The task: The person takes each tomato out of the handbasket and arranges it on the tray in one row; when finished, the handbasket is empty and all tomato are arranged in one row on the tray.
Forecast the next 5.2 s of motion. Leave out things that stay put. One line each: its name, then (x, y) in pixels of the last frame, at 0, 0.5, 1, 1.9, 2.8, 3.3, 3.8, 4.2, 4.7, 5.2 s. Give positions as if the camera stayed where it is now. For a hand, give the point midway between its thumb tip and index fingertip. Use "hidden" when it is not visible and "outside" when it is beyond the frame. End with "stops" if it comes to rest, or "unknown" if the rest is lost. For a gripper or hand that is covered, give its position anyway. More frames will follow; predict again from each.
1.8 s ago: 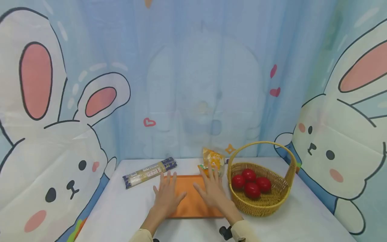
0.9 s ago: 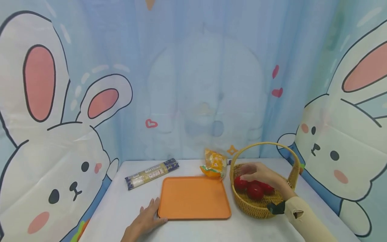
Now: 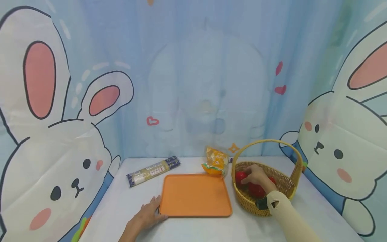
red tomato: (241, 178) (242, 177) (243, 168) (237, 174) (193, 190) (182, 194) (175, 190) (172, 189) stops
right hand: (253, 175) (249, 175) (250, 166) (239, 173) (199, 187) (189, 190) (184, 188) (181, 186) (181, 182) (197, 185)

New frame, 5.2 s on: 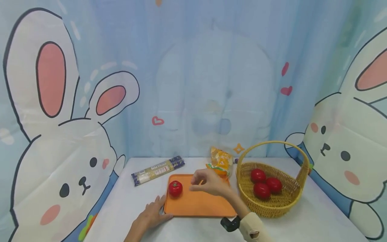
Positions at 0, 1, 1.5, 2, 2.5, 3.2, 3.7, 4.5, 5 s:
red tomato: (258, 175) (258, 175) (257, 174) (256, 175) (256, 174) (256, 173) (254, 175) (217, 183) (201, 187)
right hand: (202, 185) (260, 168) (266, 170) (264, 174) (263, 171) (262, 171) (257, 174) (221, 178) (207, 185)

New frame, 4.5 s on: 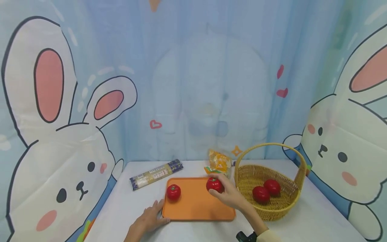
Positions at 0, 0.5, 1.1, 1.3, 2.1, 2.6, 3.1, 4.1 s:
red tomato: (215, 186) (199, 190) (194, 195) (192, 195) (189, 192) stops
right hand: (219, 180) (205, 188) (201, 191) (200, 191) (198, 187) (203, 177) (214, 168) (260, 173)

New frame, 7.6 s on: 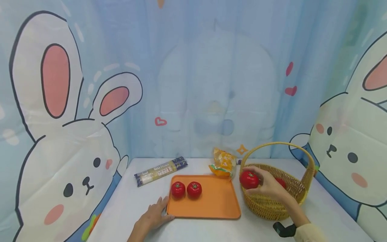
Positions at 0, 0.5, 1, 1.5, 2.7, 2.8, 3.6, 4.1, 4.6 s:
red tomato: (249, 179) (232, 189) (220, 192) (213, 191) (210, 188) stops
right hand: (252, 178) (236, 187) (226, 190) (221, 189) (218, 186) (217, 186) (230, 185) (259, 176) (273, 169)

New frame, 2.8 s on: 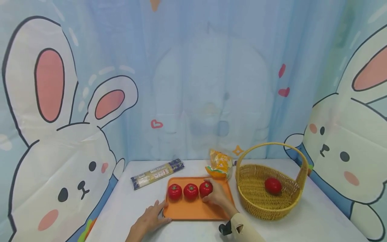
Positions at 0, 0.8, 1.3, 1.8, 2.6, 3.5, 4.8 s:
red tomato: (273, 186) (273, 186) (273, 186) (273, 186) (272, 186) hidden (237, 187)
right hand: (214, 187) (226, 186) (254, 176) (269, 169) (279, 180) unknown

